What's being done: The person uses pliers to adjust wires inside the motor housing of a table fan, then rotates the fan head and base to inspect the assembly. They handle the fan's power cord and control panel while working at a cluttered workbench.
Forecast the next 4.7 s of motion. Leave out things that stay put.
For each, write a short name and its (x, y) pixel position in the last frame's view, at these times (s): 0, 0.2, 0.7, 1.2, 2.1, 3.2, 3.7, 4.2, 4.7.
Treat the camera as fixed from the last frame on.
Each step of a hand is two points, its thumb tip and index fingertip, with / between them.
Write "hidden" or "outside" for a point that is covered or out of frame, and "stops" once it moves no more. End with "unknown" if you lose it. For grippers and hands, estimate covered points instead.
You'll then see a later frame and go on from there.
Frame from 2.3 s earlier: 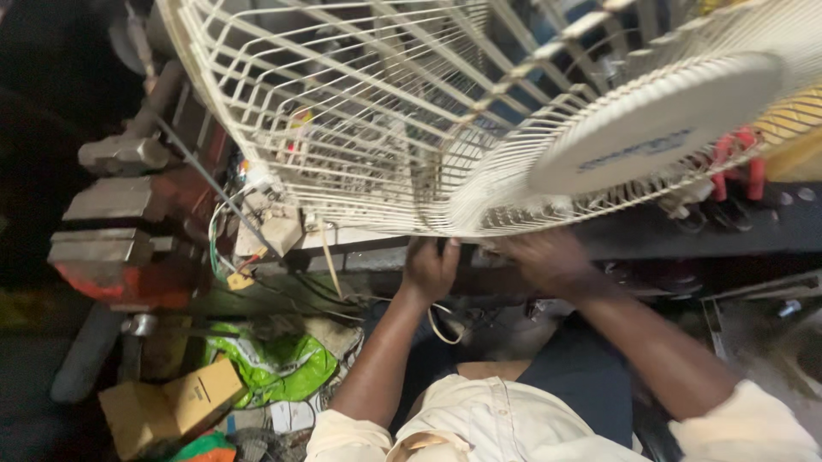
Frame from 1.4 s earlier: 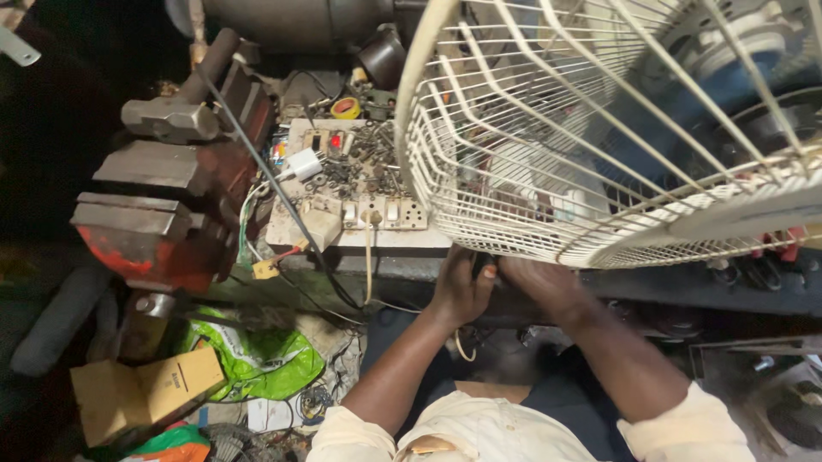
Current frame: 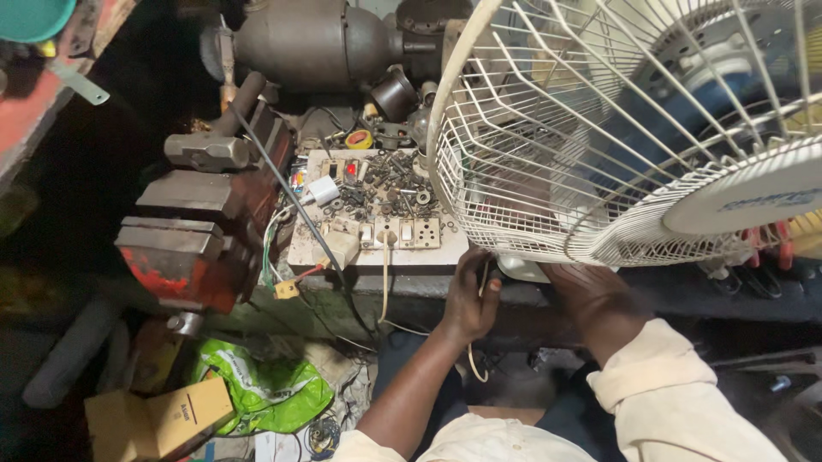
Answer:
white Champion table fan: (655, 141) (679, 152) (667, 145) stops
small dirty rag: hidden hidden (538, 298) (569, 335) (558, 356) (565, 312) (573, 333) (559, 348) (610, 291)
left hand: (496, 279)/(482, 250) (499, 281)/(486, 248) (530, 321)/(518, 279) (572, 349)/(576, 310) (552, 364)/(553, 352) (560, 333)/(563, 325) (579, 345)/(576, 333) (553, 347)/(553, 349) (565, 358)/(563, 338)
right hand: (494, 196)/(492, 160) (497, 208)/(498, 175) (549, 306)/(545, 282) (588, 329)/(570, 303) (626, 363)/(556, 322) (572, 379)/(582, 331) (588, 352)/(588, 329) (572, 361)/(577, 345) (614, 304)/(616, 290)

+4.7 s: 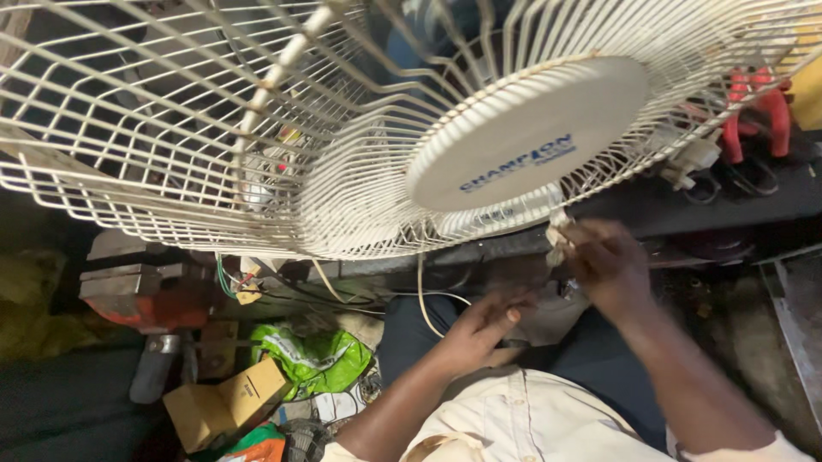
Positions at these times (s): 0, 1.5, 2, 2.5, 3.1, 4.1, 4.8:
white Champion table fan: (437, 115) (437, 115) (465, 39) (450, 27) (449, 27) (454, 57) (455, 54)
small dirty rag: (557, 237) (594, 226) (745, 80) hidden hidden hidden hidden
left hand: (514, 319)/(522, 294) (452, 260)/(446, 237) (455, 154)/(441, 130) (456, 135)/(438, 109) (471, 125)/(449, 93) (481, 243)/(465, 203) (485, 241)/(465, 201)
right hand: (566, 250)/(561, 235) (611, 246)/(597, 221) (751, 80)/(753, 68) (720, 107)/(716, 119) (725, 114)/(747, 126) (508, 212)/(515, 189) (511, 208)/(515, 186)

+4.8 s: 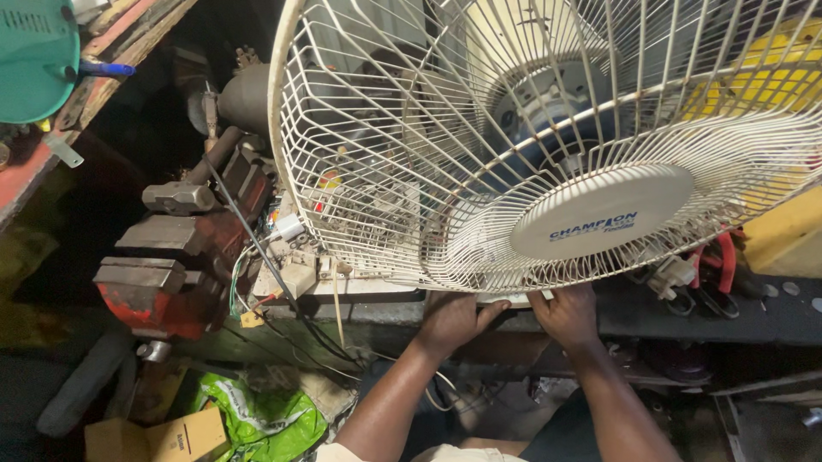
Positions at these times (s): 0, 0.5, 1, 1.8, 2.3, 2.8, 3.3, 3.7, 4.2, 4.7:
white Champion table fan: (559, 154) (555, 157) (560, 156) (565, 161) (562, 164) (543, 163) (530, 159) (542, 145) (554, 134) (560, 137)
left hand: (508, 307)/(492, 270) (509, 305)/(489, 266) (508, 305)/(490, 266) (508, 305)/(493, 269) (507, 307)/(493, 261) (513, 311)/(493, 275) (514, 310)/(497, 281) (511, 312)/(491, 276) (505, 316)/(485, 291) (507, 316)/(482, 282)

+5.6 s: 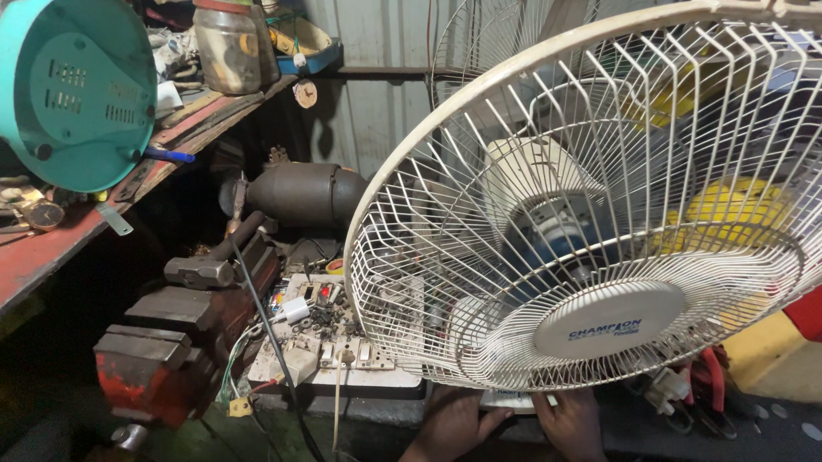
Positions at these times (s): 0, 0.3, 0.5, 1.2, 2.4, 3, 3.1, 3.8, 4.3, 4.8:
white Champion table fan: (572, 250) (573, 255) (575, 257) (587, 264) (594, 269) (517, 283) (523, 273) (560, 253) (553, 257) (554, 259)
left hand: (510, 415)/(496, 373) (510, 414)/(494, 374) (507, 411)/(488, 388) (506, 414)/(487, 386) (504, 407)/(492, 372) (500, 405)/(500, 379) (503, 408)/(501, 383) (515, 411)/(492, 376) stops

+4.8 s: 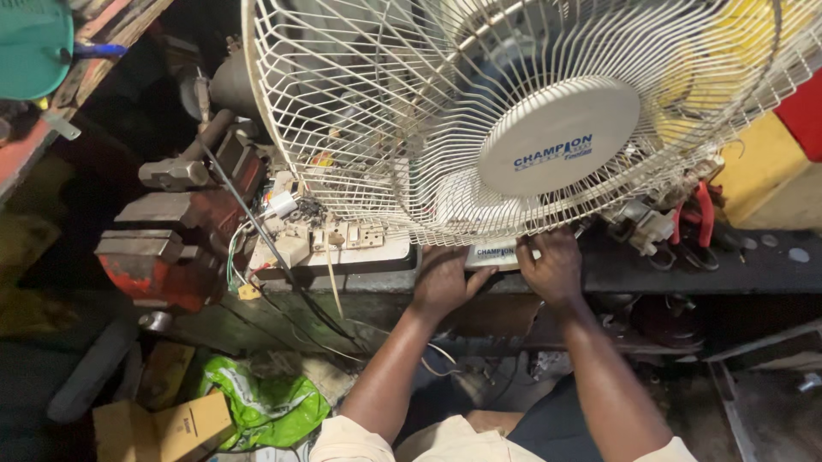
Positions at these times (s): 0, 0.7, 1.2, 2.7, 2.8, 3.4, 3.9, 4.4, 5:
white Champion table fan: (527, 109) (531, 111) (535, 111) (518, 108) (517, 108) (509, 111) (510, 112) (515, 116) (518, 120)

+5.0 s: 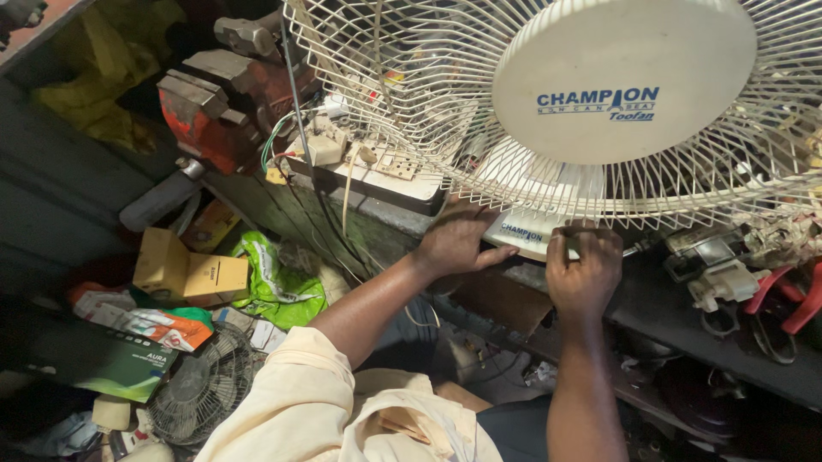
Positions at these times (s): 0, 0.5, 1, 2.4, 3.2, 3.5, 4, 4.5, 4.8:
white Champion table fan: (597, 90) (602, 94) (603, 96) (587, 114) (613, 127) (614, 119) (593, 126) (576, 124) (584, 125)
left hand: (515, 253)/(498, 205) (514, 252)/(496, 206) (515, 252)/(496, 203) (501, 250)/(493, 209) (493, 256)/(486, 213) (492, 259)/(486, 207) (494, 262)/(498, 211) (499, 264)/(493, 195) (502, 263)/(494, 203)
right hand: (558, 236)/(567, 235) (558, 238)/(570, 234) (556, 238)/(568, 237) (555, 234)/(568, 234) (537, 246)/(547, 233) (511, 240)/(530, 217) (500, 235)/(517, 200) (501, 238)/(525, 212) (501, 240)/(524, 217)

